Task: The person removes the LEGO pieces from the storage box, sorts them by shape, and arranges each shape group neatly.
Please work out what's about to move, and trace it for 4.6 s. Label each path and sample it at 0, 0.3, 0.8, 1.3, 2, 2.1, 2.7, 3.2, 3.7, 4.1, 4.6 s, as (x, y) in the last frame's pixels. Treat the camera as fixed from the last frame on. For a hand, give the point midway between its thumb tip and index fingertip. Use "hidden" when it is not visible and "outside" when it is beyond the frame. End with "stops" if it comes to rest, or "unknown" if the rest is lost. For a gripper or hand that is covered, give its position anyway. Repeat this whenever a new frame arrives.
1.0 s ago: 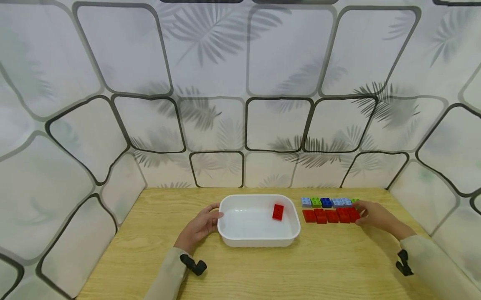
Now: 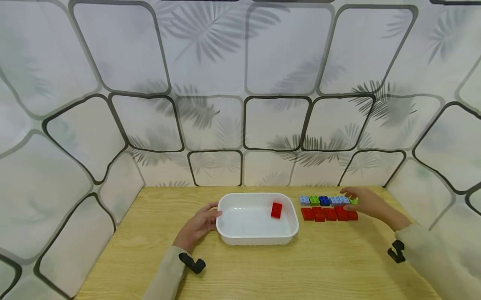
right hand: (340, 201) (319, 196) (288, 201) (277, 208) (273, 212) (273, 212) (274, 215) (273, 218) (271, 217) (271, 216) (276, 212)

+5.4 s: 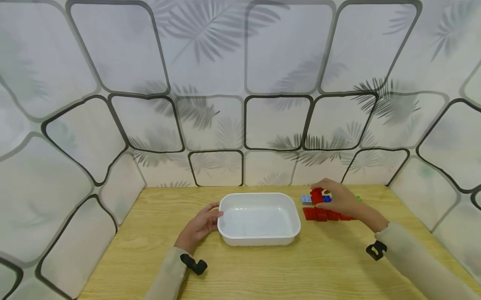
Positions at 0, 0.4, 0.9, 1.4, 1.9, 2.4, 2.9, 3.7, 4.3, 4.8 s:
red LEGO brick: (317, 197) (343, 196) (361, 201) (367, 205) (367, 210) (368, 213) (371, 214) (366, 211) stops
right hand: (313, 198) (339, 197) (357, 202) (364, 206) (364, 210) (367, 212) (370, 213) (363, 211) stops

